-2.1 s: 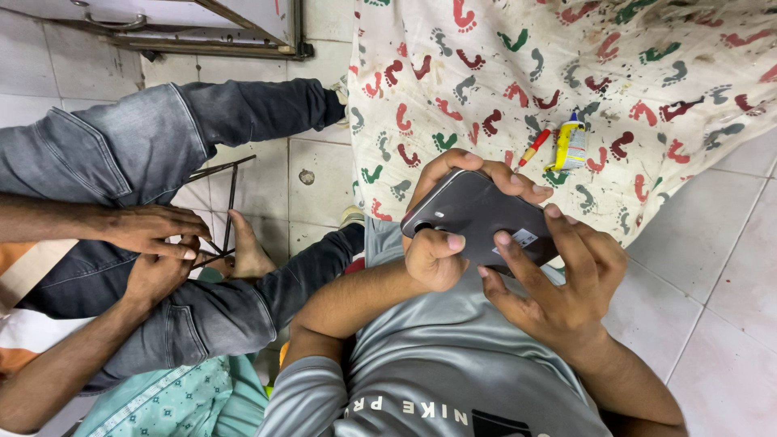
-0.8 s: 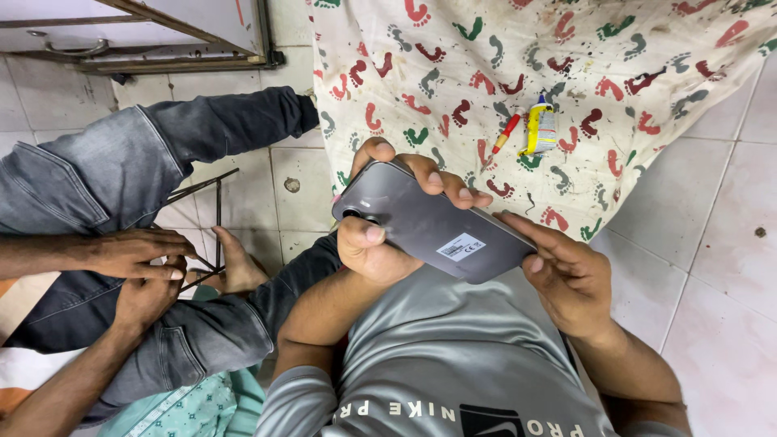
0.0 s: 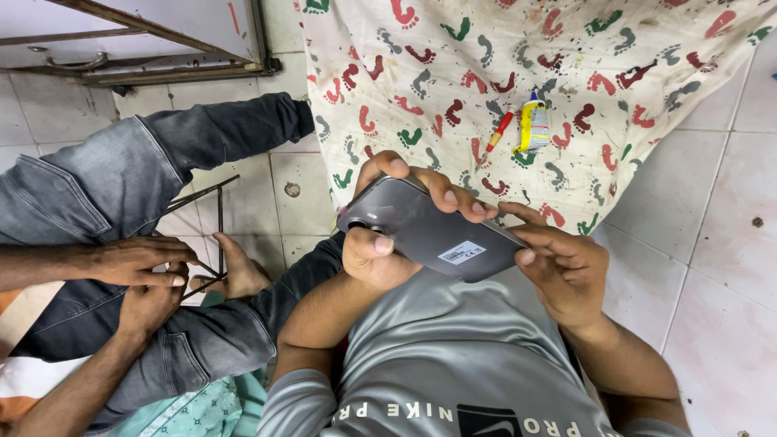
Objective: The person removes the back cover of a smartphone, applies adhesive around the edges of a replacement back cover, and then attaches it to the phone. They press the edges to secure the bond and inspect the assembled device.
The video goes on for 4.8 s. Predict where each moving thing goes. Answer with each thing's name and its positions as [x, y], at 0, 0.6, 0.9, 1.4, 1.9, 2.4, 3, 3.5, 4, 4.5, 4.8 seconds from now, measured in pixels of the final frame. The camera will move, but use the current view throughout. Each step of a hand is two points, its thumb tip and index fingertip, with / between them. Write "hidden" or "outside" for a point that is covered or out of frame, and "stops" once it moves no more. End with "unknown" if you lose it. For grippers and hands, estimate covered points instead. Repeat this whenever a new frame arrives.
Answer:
gray smartphone: [432, 228] [443, 252] [445, 262] [463, 280] [470, 289] [475, 289] [475, 286] [468, 255] [486, 225] [491, 210] [488, 216]
left hand: [387, 247]/[403, 177] [428, 280]/[463, 226] [445, 292]/[497, 253] [449, 301]/[510, 251] [455, 304]/[513, 264] [460, 306]/[519, 258] [455, 300]/[503, 264] [453, 279]/[504, 241] [467, 241]/[474, 209] [444, 225]/[456, 199] [443, 228]/[455, 204]
right hand: [518, 253]/[511, 237] [501, 251]/[531, 204] [496, 255]/[548, 204] [500, 274]/[497, 239] [500, 283]/[512, 249] [488, 286]/[512, 251] [478, 291]/[494, 258] [495, 283]/[479, 242] [530, 228]/[541, 204] [504, 213]/[517, 198] [497, 225]/[516, 203]

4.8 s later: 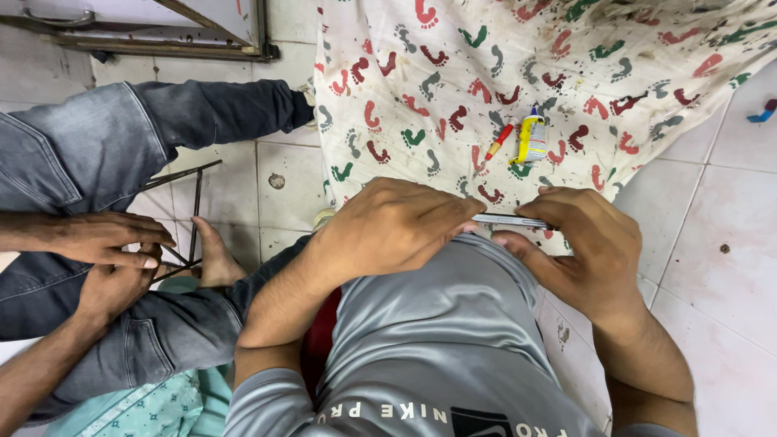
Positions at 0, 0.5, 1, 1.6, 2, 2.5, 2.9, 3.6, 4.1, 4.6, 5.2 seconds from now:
gray smartphone: [505, 221] [509, 216] [514, 219] [507, 213] [503, 228] [526, 229] [507, 203] [501, 185] [506, 176] [498, 174] [498, 162]
left hand: [461, 229]/[475, 206] [448, 214]/[470, 194] [447, 216]/[467, 194] [467, 209]/[485, 181] [481, 235]/[508, 209] [485, 232]/[509, 211] [483, 207]/[501, 186] [484, 177]/[491, 157] [493, 162]/[498, 140] [487, 158]/[492, 136] [482, 149]/[485, 128]
right hand: [509, 231]/[532, 211] [522, 223]/[547, 211] [528, 226]/[560, 214] [548, 224]/[567, 209] [522, 226]/[544, 206] [559, 237]/[583, 215] [517, 208]/[542, 186] unknown

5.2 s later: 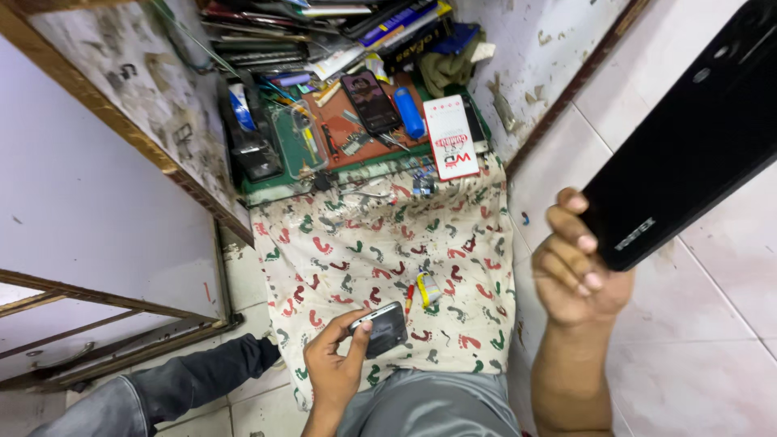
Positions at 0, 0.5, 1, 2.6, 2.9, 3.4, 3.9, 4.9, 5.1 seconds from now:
gray smartphone: [380, 329] [388, 329] [386, 327] [379, 328] [379, 320] [403, 332] [409, 337] [413, 322] [403, 318]
black Vortex smartphone: [692, 140] [616, 219] [581, 219] hidden hidden hidden hidden hidden hidden
left hand: [366, 325]/[364, 313] [370, 326]/[367, 314] [367, 325]/[363, 313] [362, 322]/[360, 309] [366, 326]/[362, 310] [393, 351]/[394, 336] [393, 342]/[394, 329] [378, 333]/[385, 318] [372, 329]/[379, 314]
right hand: [620, 223]/[586, 213] [552, 291]/[543, 292] [547, 307]/[531, 303] [541, 43]/[558, 9] [432, 281]/[418, 221] [432, 332]/[432, 319] [436, 341]/[437, 321] [437, 321]/[434, 308] [436, 338]/[424, 309]

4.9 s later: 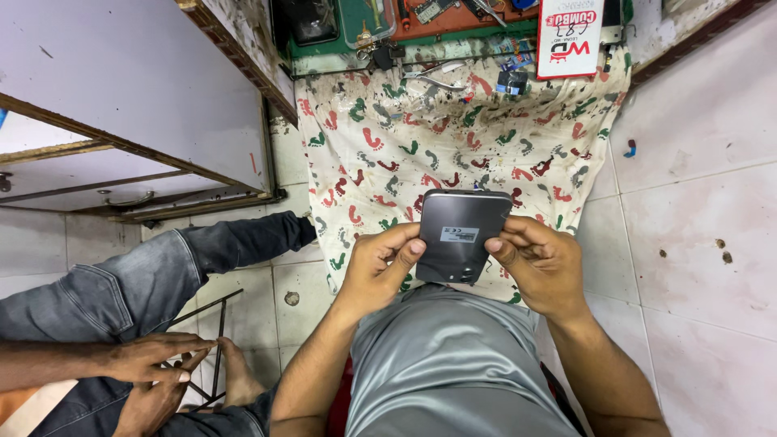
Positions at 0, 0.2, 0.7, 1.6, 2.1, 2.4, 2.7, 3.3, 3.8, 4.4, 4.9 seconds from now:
gray smartphone: [461, 235] [450, 229] [449, 220] [472, 199] [454, 185] [468, 184] [452, 203] [452, 245] [446, 238] stops
left hand: [420, 240]/[430, 225] [413, 234]/[423, 218] [418, 239]/[429, 229] [431, 254]/[445, 238] [415, 260]/[428, 237] [421, 259]/[436, 220] [413, 242]/[421, 216] [437, 252]/[438, 227] [434, 246]/[432, 228] [424, 237]/[424, 222] [431, 246]/[428, 229]
right hand: [488, 240]/[488, 224] [484, 260]/[478, 224] [486, 253]/[478, 224] [503, 240]/[495, 219] [495, 249]/[489, 210] [498, 244]/[490, 211] [484, 256]/[479, 223] [482, 253]/[491, 236] [481, 230]/[494, 226] [599, 237]/[583, 252] [480, 226]/[493, 223]

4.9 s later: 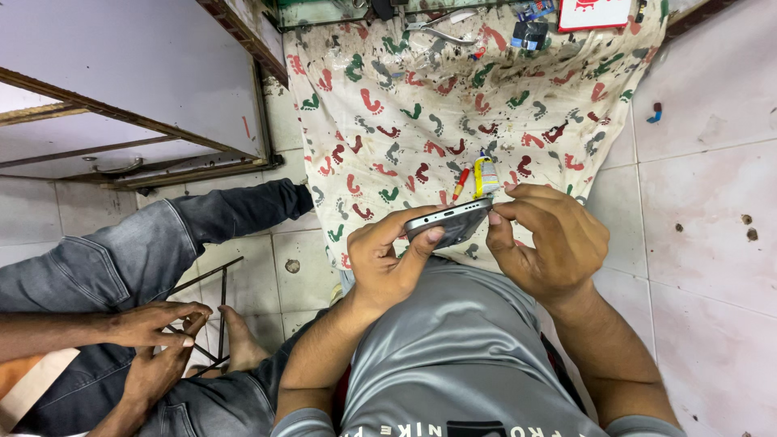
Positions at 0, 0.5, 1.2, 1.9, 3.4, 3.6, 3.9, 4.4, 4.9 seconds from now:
gray smartphone: [450, 222] [447, 238] [443, 243] [437, 240] [460, 251] [461, 251] stops
left hand: [439, 229]/[435, 209] [435, 227]/[437, 215] [423, 230]/[430, 221] [413, 217]/[423, 210] [440, 261]/[458, 246] [438, 263]/[460, 247] [433, 245]/[443, 231] [444, 249]/[449, 234] [444, 253]/[458, 238]
right hand: [494, 208]/[509, 205] [564, 198]/[560, 204] [527, 199]/[523, 177] [488, 216]/[491, 185] [471, 267]/[497, 240] [458, 271]/[500, 246] [470, 256]/[480, 226] [478, 244]/[492, 229] [445, 263]/[494, 235]

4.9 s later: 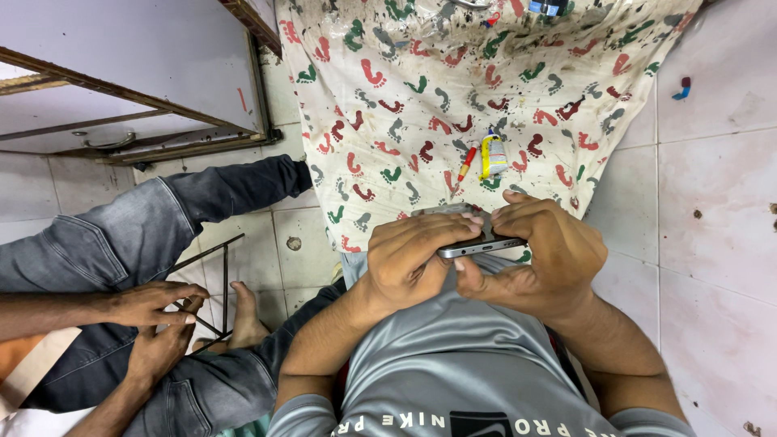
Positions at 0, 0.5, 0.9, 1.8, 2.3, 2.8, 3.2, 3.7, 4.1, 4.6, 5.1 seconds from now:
gray smartphone: [470, 235] [450, 188] [444, 179] [437, 218] [450, 246] [449, 251] [449, 250] [434, 248] [378, 206] [381, 207] [424, 261]
yellow glue tube: [493, 154] [493, 154] [493, 154] [493, 154] [493, 154] [493, 154] [493, 154] [493, 154] [492, 161] [536, 176] [553, 292]
left hand: [451, 243]/[467, 228] [458, 242]/[475, 239] [358, 171]/[428, 129] [361, 175]/[465, 164] [397, 227]/[483, 212] [404, 233]/[477, 224] [401, 236]/[476, 220] [374, 196]/[474, 214] [308, 169]/[390, 153] [306, 172]/[399, 156] [340, 221]/[465, 208]
right hand: [452, 255]/[507, 226] [491, 217]/[478, 152] [481, 228]/[493, 170] [475, 259]/[486, 208] [493, 243]/[500, 203] [474, 251]/[489, 240] [473, 266]/[494, 232] [508, 219]/[516, 174] [497, 196]/[478, 162] [537, 185]/[537, 153] [533, 270]/[557, 270]

